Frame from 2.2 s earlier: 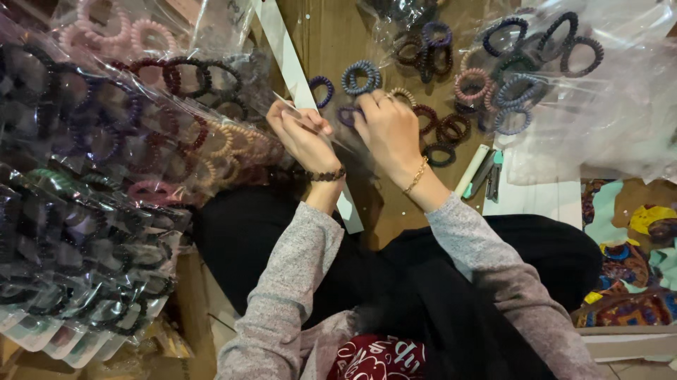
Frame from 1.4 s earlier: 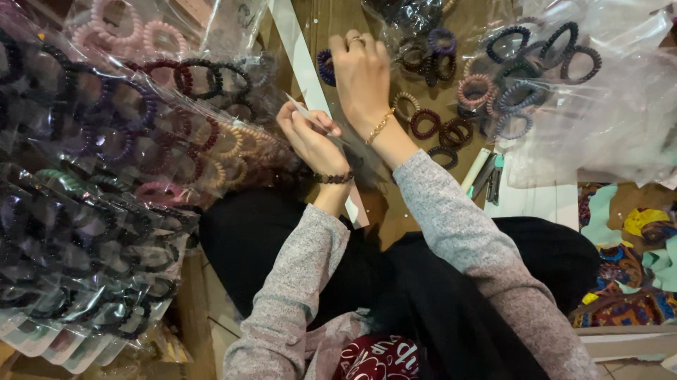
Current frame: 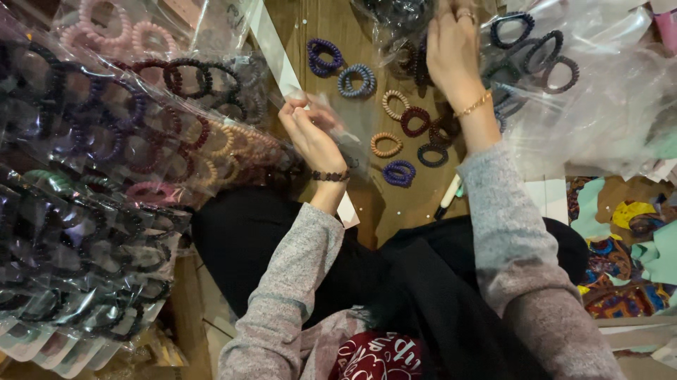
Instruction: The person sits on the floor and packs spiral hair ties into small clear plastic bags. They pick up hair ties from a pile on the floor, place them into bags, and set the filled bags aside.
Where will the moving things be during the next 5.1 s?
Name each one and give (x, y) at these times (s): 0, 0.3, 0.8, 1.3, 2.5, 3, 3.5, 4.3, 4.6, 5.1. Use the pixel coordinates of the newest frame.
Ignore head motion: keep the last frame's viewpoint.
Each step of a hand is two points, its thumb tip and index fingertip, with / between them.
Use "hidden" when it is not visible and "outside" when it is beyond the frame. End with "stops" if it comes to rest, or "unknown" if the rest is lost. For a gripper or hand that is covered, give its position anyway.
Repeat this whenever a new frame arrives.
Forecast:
small clear plastic bag: (341, 135) (338, 134) (341, 134) (341, 135) (345, 136) (349, 129) stops
beige spiral hair tie: hidden (450, 19) (395, 106) (390, 103) (397, 92) stops
dark red spiral hair tie: hidden hidden hidden hidden hidden hidden hidden (433, 88) (430, 110) (432, 116)
large clear bag of dark hair ties: (404, 17) (403, 18) (397, 17) (397, 17) (403, 2) hidden hidden outside stops
left hand: (296, 111)/(305, 104) (296, 109)/(304, 104) (296, 111)/(304, 104) (297, 110)/(304, 104) (307, 110)/(317, 105) (309, 101)/(320, 94) stops
right hand: (435, 18)/(433, 19) (443, 47)/(454, 20) (400, 124)/(398, 111) (409, 107)/(405, 102) outside unknown

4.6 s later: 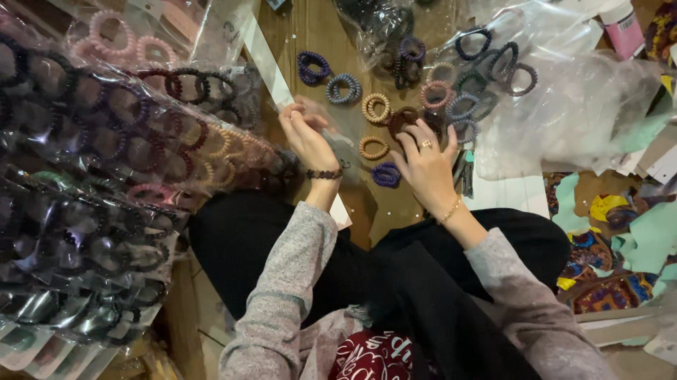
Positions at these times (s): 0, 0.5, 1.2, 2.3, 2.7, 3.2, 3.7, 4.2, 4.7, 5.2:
small clear plastic bag: (333, 135) (332, 136) (333, 141) (338, 177) (373, 183) (397, 202) (398, 201) (399, 201) (399, 203) (402, 213)
dark red spiral hair tie: (405, 120) (408, 126) hidden (413, 139) stops
mauve-brown spiral hair tie: hidden hidden hidden (464, 166) (462, 160) (459, 151) (439, 172) (421, 187) (418, 193) (410, 215)
left hand: (293, 112)/(303, 109) (293, 111)/(302, 107) (291, 115)/(298, 110) (309, 158)/(319, 153) (365, 167)/(377, 162) (401, 198)/(401, 186) (402, 199)/(401, 186) (403, 199)/(400, 186) (394, 187)/(401, 183) (401, 196)/(408, 190)
right hand: (392, 150)/(402, 134) (400, 140)/(413, 135) (394, 145)/(394, 125) (459, 160)/(458, 153) (480, 160)/(472, 142) (475, 151)/(473, 140) (451, 159)/(449, 150) (430, 172)/(430, 160) (425, 179)/(423, 172) (421, 202)/(407, 205)

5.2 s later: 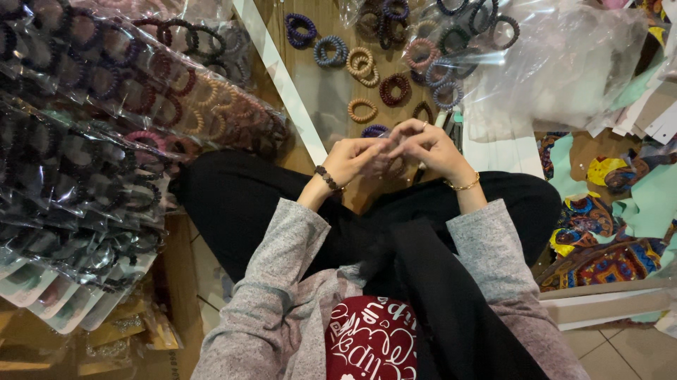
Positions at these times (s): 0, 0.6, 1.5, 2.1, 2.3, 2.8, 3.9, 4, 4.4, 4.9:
small clear plastic bag: (385, 161) (389, 169) (387, 135) (385, 137) (381, 134) (382, 140) (385, 154) (385, 153) (386, 151) (385, 142)
mauve-brown spiral hair tie: (389, 156) (387, 166) (381, 151) (378, 153) (372, 148) (371, 151) (379, 159) (378, 158) (377, 157) (370, 149)
left hand: (384, 146)/(392, 141) (385, 151)/(397, 135) (382, 137)/(385, 119) (381, 132)/(387, 120) (375, 129)/(383, 120) (374, 134)/(380, 121) (388, 140)/(394, 131) (385, 139)/(393, 129) (387, 140)/(392, 130) (377, 125)/(385, 119)
right hand: (401, 145)/(389, 152) (401, 170)/(393, 171) (425, 128)/(384, 127) (427, 141)/(382, 138) (430, 136)/(395, 139) (420, 144)/(386, 135) (442, 113)/(406, 102) (428, 119)/(398, 120) (415, 116)/(406, 119) (443, 113)/(403, 129)

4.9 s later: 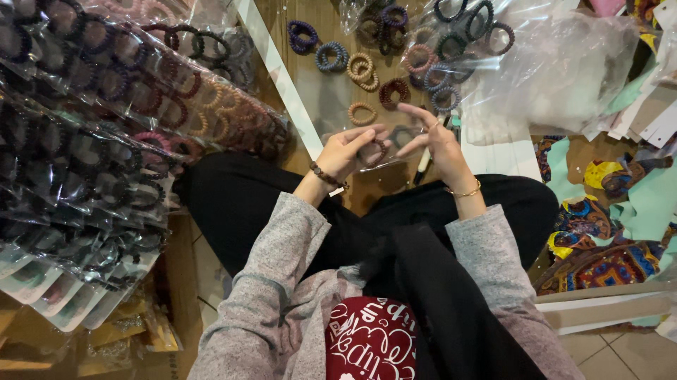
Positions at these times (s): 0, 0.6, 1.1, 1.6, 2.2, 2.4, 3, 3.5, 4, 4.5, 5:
small clear plastic bag: (385, 146) (385, 144) (385, 141) (390, 130) (386, 129) (386, 130) (383, 144) stops
mauve-brown spiral hair tie: (370, 153) (369, 152) (372, 152) (385, 146) (385, 142) (385, 145) (380, 156) (373, 152) stops
left hand: (377, 130)/(384, 123) (379, 134)/(385, 127) (378, 135)/(382, 125) (389, 171)/(377, 102) (387, 161)/(383, 113) (388, 163)/(386, 111) (380, 138)/(391, 126) (374, 137)/(383, 123) (374, 139)/(387, 123) (376, 134)/(385, 125) (374, 133)/(384, 122)
right hand: (440, 118)/(402, 133) (407, 152)/(380, 156) (413, 144)/(386, 137) (400, 146)/(399, 131) (401, 148)/(396, 115) (399, 153)/(392, 128) (394, 158)/(387, 142) (398, 154)/(392, 145) (400, 155)/(387, 146) (401, 152)/(385, 144) (407, 146)/(389, 144)

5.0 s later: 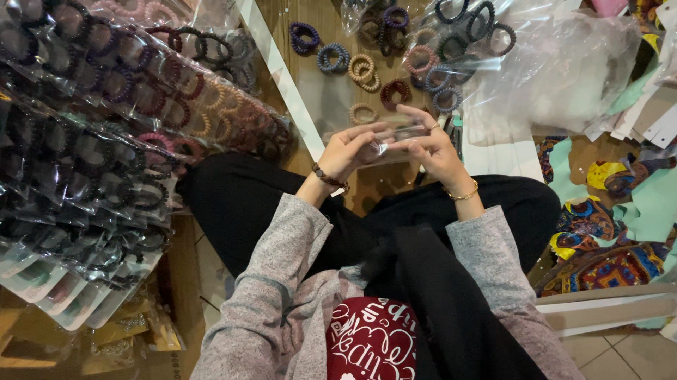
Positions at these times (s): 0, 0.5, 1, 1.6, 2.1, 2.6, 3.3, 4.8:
small clear plastic bag: (385, 142) (386, 143) (382, 138) (369, 120) (373, 126) (374, 127) (386, 134) (390, 153)
mauve-brown spiral hair tie: (370, 151) (371, 151) (368, 147) (350, 139) (353, 143) (355, 143) (368, 150) (378, 160)
dark brown spiral hair tie: hidden hidden hidden (422, 121) (425, 114) (423, 119) (410, 123) (379, 137)
left hand: (375, 134)/(385, 122) (378, 129)/(387, 127) (368, 122)/(379, 120) (351, 117)/(362, 117) (357, 121)/(368, 121) (359, 120)/(370, 121) (372, 131)/(379, 127) (394, 150)/(393, 128)
right hand: (408, 147)/(389, 144) (405, 149)/(387, 144) (414, 141)/(395, 135) (424, 122)/(417, 110) (434, 113)/(438, 103) (434, 116)/(437, 109) (419, 125)/(424, 115) (441, 114)/(400, 108)

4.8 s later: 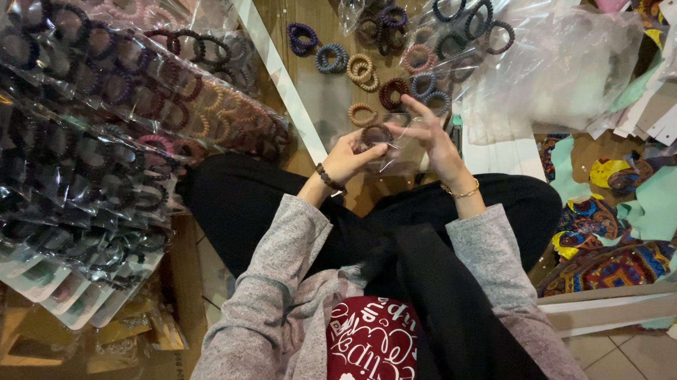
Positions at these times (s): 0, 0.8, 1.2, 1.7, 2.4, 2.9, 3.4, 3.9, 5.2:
small clear plastic bag: (387, 153) (391, 156) (388, 154) (389, 154) (389, 127) (386, 138) (385, 154) (386, 152) (440, 116)
mauve-brown spiral hair tie: (376, 160) (377, 165) (376, 162) (379, 165) (382, 146) (387, 154) (396, 163) (403, 156) (444, 119)
dark brown spiral hair tie: (377, 137) (375, 139) (373, 137) (375, 139) (362, 130) (369, 147) (373, 160) (377, 156) (432, 98)
left hand: (392, 150)/(391, 128) (393, 155)/(395, 137) (390, 146)/(395, 133) (389, 149)/(392, 140) (380, 132)/(384, 127) (378, 130)/(385, 127) (381, 132)/(385, 136) (373, 129)/(376, 145) (348, 119)/(356, 123)
right hand: (437, 113)/(397, 107) (446, 124)/(392, 122) (453, 122)/(397, 126) (452, 124)/(394, 120) (397, 132)/(396, 131) (398, 139)/(404, 136) (403, 144)/(405, 144) (405, 137)/(406, 133) (461, 110)/(469, 109)

